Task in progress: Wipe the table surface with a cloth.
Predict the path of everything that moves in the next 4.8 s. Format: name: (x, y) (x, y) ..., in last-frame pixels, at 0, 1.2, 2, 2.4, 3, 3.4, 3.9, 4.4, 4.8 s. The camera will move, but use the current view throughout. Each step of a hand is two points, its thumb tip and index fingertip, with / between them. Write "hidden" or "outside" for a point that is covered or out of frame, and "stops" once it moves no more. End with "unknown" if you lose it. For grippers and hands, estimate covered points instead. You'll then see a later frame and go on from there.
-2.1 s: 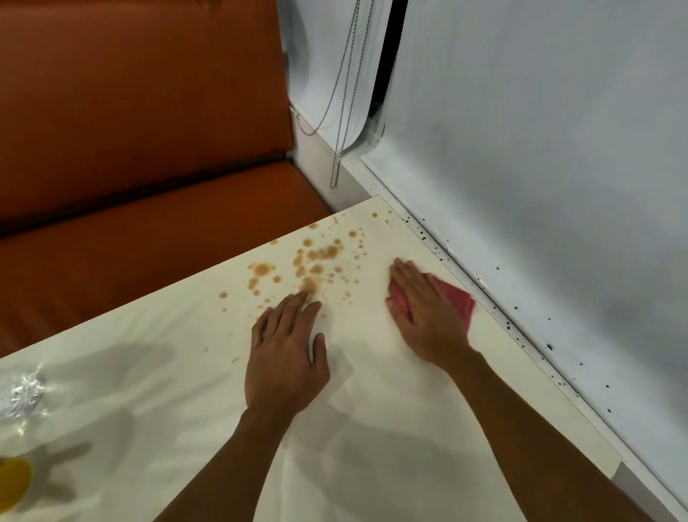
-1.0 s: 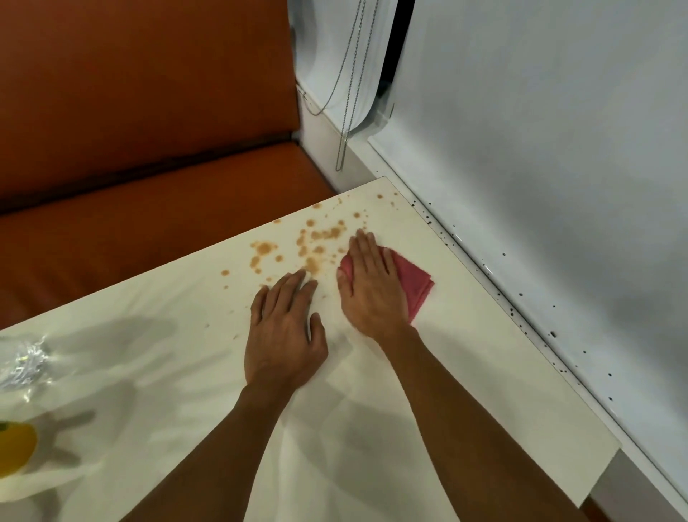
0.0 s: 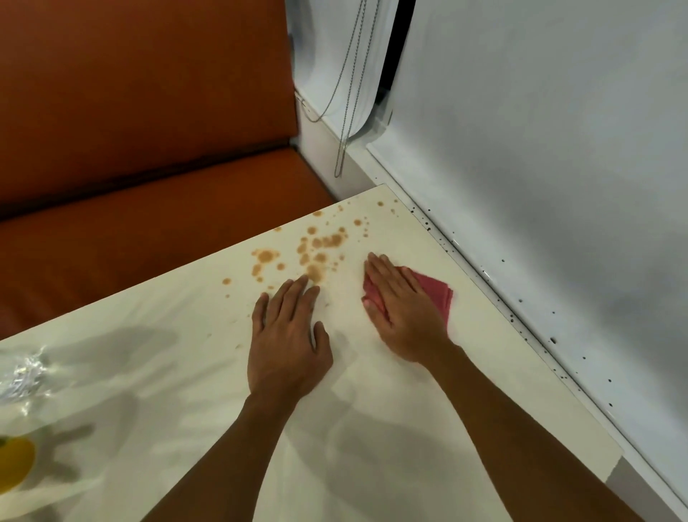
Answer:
pink folded cloth: (409, 302) (409, 261) (408, 259) (402, 256) (408, 233) (404, 233) (393, 228) (376, 238) (371, 234)
left hand: (323, 322)/(313, 288) (327, 288)/(315, 263) (327, 286)/(315, 261) (328, 287)/(316, 261) (330, 288)/(317, 260) (330, 290)/(318, 260) (327, 288)/(315, 257) (320, 289)/(309, 259) (320, 289)/(308, 257)
right hand: (366, 298)/(369, 261) (373, 253)/(376, 222) (372, 248)/(378, 219) (366, 247)/(370, 218) (374, 208)/(387, 186) (372, 210)/(383, 187) (353, 205)/(364, 182) (336, 223)/(339, 198) (331, 221)/(335, 194)

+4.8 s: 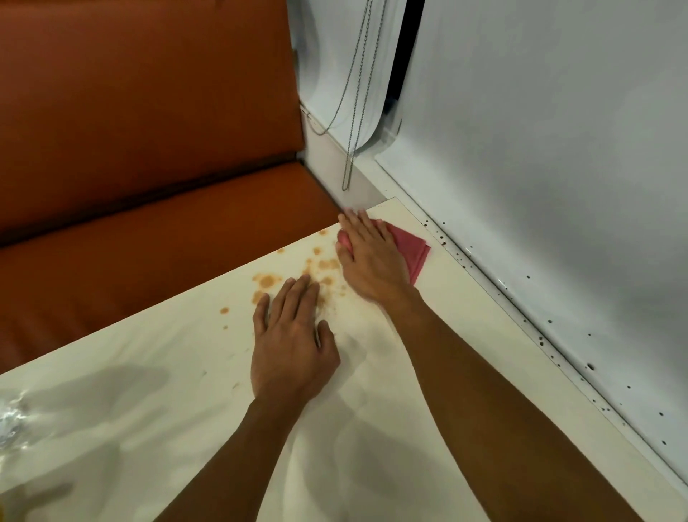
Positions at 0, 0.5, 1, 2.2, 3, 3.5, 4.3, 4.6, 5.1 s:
pink folded cloth: (385, 253) (382, 286) (415, 302) (420, 330) (404, 299) (397, 273) (392, 274) (362, 290) (408, 313)
left hand: (329, 317)/(315, 281) (327, 321)/(312, 284) (312, 319)/(308, 287) (310, 317)/(304, 283) (308, 314)/(293, 278) (308, 313)/(293, 277) (306, 315)/(291, 278) stops
right hand: (340, 240)/(345, 210) (339, 276)/(344, 242) (380, 267)/(402, 243) (383, 301)/(405, 271) (366, 282)/(376, 247) (363, 246)/(384, 220) (357, 249)/(371, 221) (324, 279)/(330, 242) (369, 290)/(381, 256)

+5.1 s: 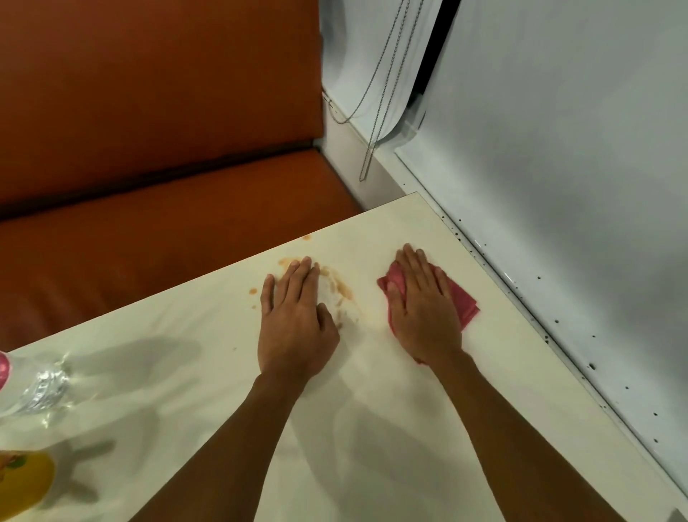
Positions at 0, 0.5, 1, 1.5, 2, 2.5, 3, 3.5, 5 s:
pink folded cloth: (427, 307) (437, 320) (415, 316) (393, 322) (367, 349) (363, 351) (384, 340) (388, 318) (328, 295)
left hand: (326, 302)/(314, 266) (320, 309)/(316, 273) (287, 311)/(282, 280) (286, 315)/(280, 282) (284, 316)/(278, 283) (283, 315)/(278, 281) (279, 312)/(278, 280) (276, 311)/(272, 280) (265, 314)/(263, 283)
right hand: (391, 283)/(403, 251) (406, 290)/(428, 262) (382, 285)/(406, 257) (353, 294)/(378, 265) (323, 334)/(340, 295) (318, 345)/(326, 301) (342, 337)/(341, 295) (349, 299)/(358, 261) (286, 294)/(287, 254)

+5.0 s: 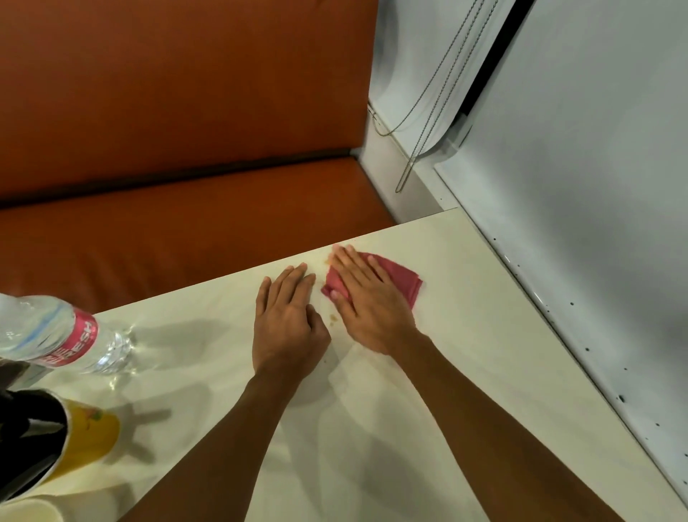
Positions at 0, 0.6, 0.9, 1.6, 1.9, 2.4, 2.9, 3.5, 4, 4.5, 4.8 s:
pink folded cloth: (372, 294) (428, 329) (377, 368) (412, 376) (384, 418) (257, 426) (258, 374) (278, 366) (279, 355) (266, 360) (241, 323)
left hand: (313, 305)/(311, 276) (306, 312)/(307, 280) (298, 322)/(301, 283) (438, 365)/(412, 330) (403, 413)/(374, 371) (288, 389)/(242, 364) (303, 351)/(278, 315) (323, 350)/(299, 309) (324, 336)/(296, 297) (309, 346)/(284, 302) (285, 296)/(253, 263)
right hand: (334, 289)/(336, 252) (391, 303)/(402, 270) (333, 360)/(339, 317) (523, 393)/(521, 365) (475, 371)/(483, 341) (420, 360)/(431, 327) (419, 356)/(432, 325) stops

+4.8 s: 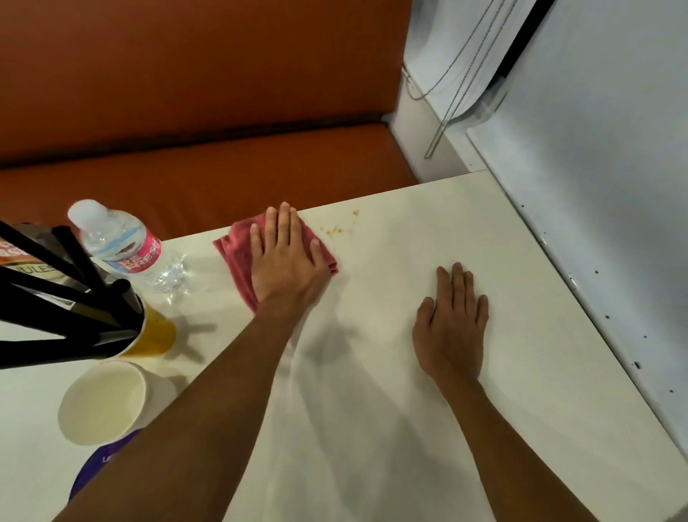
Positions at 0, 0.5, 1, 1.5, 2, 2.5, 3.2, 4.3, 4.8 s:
pink folded cloth: (274, 260) (313, 271) (322, 282) (308, 268) (322, 241) (300, 249) (348, 385) (374, 391) (411, 324)
left hand: (314, 237)/(286, 209) (354, 261)/(335, 225) (362, 278)/(347, 238) (346, 265)/(335, 229) (359, 232)/(347, 201) (341, 235)/(325, 203) (316, 400)/(328, 356) (288, 335)/(302, 311) (266, 376)/(271, 340)
right hand: (434, 299)/(449, 270) (434, 300)/(449, 271) (435, 301)/(449, 271) (436, 299)/(448, 270) (435, 299)/(446, 268) (435, 297)/(445, 266) (380, 341)/(380, 312) (330, 383)/(349, 332) (375, 298)/(401, 270)

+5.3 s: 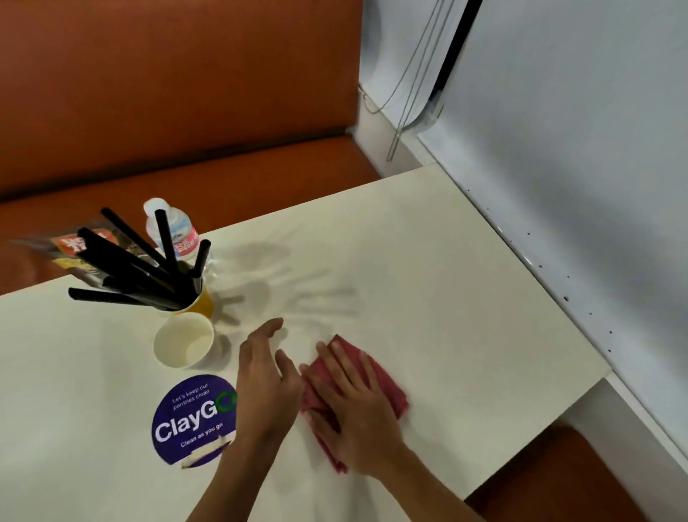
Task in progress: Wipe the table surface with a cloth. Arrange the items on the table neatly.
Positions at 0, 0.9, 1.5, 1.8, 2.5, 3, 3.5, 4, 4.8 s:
pink folded cloth: (349, 400) (365, 431) (331, 457) outside outside outside outside stops
left hand: (281, 354)/(280, 320) (348, 421)/(322, 420) (311, 450)/(296, 453) (198, 501)/(189, 499) outside outside outside outside (110, 373)/(124, 360)
right hand: (311, 405)/(309, 360) (377, 406)/(388, 386) (352, 431)/(362, 438) (254, 496)/(269, 494) outside outside outside outside (202, 370)/(202, 354)

